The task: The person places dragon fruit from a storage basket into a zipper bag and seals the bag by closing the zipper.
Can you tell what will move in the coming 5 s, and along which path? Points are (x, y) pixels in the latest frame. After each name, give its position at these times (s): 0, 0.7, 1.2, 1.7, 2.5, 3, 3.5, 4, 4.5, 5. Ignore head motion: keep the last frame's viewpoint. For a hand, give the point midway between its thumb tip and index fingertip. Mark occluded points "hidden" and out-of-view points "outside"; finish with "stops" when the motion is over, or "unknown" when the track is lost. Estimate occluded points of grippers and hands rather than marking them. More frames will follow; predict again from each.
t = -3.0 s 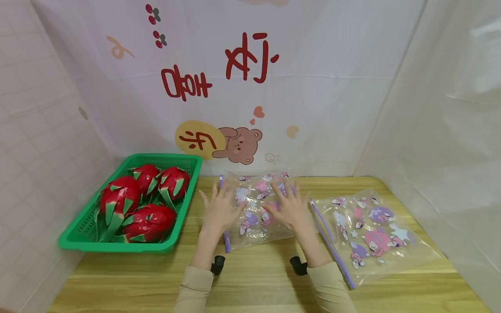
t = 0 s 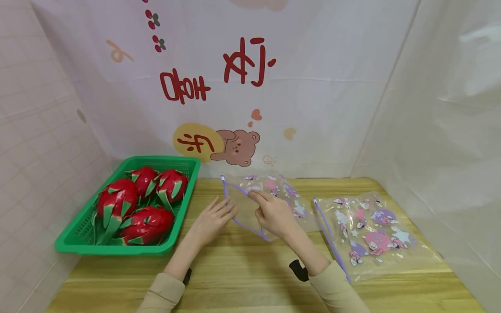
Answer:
clear patterned zipper bag with purple zipper: (269, 203) (270, 203) (260, 200) (260, 200) (261, 195) (261, 197) (261, 198) stops
left hand: (232, 217) (234, 217) (233, 217) (235, 218) (238, 223) (240, 226) (240, 226) (239, 225) (189, 207) (157, 223)
right hand: (254, 201) (269, 208) (266, 201) (273, 213) (273, 190) stops

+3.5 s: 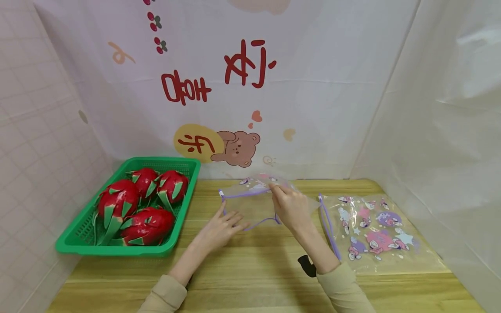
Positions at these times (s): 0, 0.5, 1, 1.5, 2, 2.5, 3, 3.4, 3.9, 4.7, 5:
red dragon fruit: (149, 226) (149, 226) (149, 226) (154, 224) (154, 225) (158, 222) (160, 211) (162, 204) (176, 196) (221, 204) (231, 202)
left hand: (241, 226) (240, 225) (190, 208) (158, 224) (154, 230) (158, 226) (161, 214) (162, 210) (178, 206) (225, 216) (236, 216)

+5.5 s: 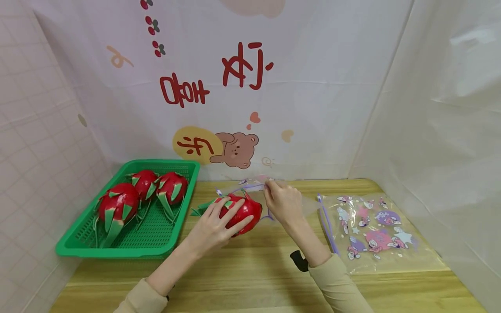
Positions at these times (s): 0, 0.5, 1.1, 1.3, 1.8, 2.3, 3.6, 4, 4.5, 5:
clear patterned zipper bag with purple zipper: (260, 193) (266, 197) (269, 201) (270, 201) (269, 199) (271, 201) (271, 200) (273, 199) (264, 200) (261, 199)
red dragon fruit: (238, 214) (237, 218) (240, 221) (240, 221) (242, 219) (250, 217) (258, 213) (261, 208) (247, 207) (250, 205)
left hand: (245, 228) (245, 229) (246, 233) (245, 232) (248, 228) (256, 231) (253, 223) (259, 222) (250, 222) (248, 222)
right hand: (267, 186) (263, 192) (263, 199) (264, 199) (260, 199) (265, 197) (274, 198) (275, 197) (268, 194) (265, 193)

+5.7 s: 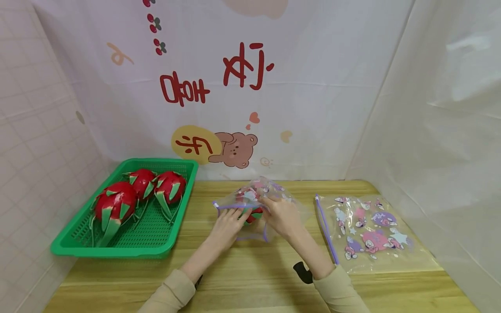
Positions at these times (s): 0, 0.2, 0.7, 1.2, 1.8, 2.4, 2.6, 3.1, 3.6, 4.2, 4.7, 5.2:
clear patterned zipper bag with purple zipper: (259, 203) (259, 203) (254, 201) (254, 202) (253, 203) (253, 201) (253, 200) (252, 199) stops
red dragon fruit: (250, 204) (250, 204) (246, 202) (248, 200) (248, 198) (249, 195) (249, 194) (251, 192) (251, 191) (253, 190) stops
left hand: (245, 219) (246, 219) (247, 222) (248, 218) (248, 217) (250, 208) (250, 210) (249, 208) (250, 205) stops
right hand: (261, 206) (264, 200) (267, 193) (267, 191) (266, 192) (267, 187) (267, 186) (265, 184) (266, 183) stops

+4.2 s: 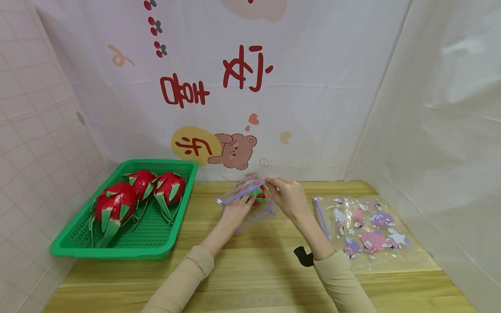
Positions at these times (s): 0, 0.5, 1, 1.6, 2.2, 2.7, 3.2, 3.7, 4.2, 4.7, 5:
red dragon fruit: (115, 204) (115, 204) (115, 204) (115, 204) (115, 204) (115, 204) (115, 204) (117, 202) (119, 201) (131, 189) (153, 187)
left hand: (250, 203) (251, 202) (251, 203) (249, 202) (254, 205) (255, 219) (205, 191) (135, 197) (132, 202) (142, 191) (165, 191)
right hand: (266, 183) (266, 181) (266, 180) (266, 197) (272, 187) stops

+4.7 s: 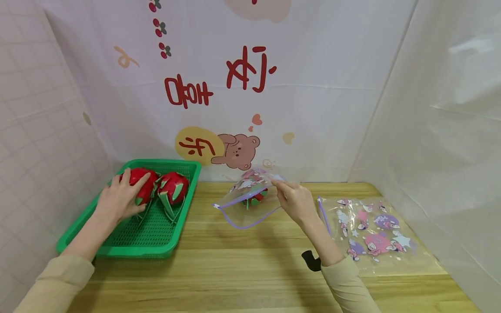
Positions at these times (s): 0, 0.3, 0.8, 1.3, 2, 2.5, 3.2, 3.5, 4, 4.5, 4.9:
red dragon fruit: (135, 188) (157, 186) (193, 186) (230, 201) (254, 218) (258, 218) (257, 217) (264, 223) (257, 214) stops
left hand: (146, 191) (168, 191) (205, 195) (240, 214) (263, 235) (269, 233) (268, 230) (274, 237) (268, 227) (270, 224) (270, 222)
right hand: (276, 187) (277, 187) (277, 186) (278, 186) (278, 186) (277, 188) (280, 197) (278, 191) (279, 197) (284, 207) (285, 204)

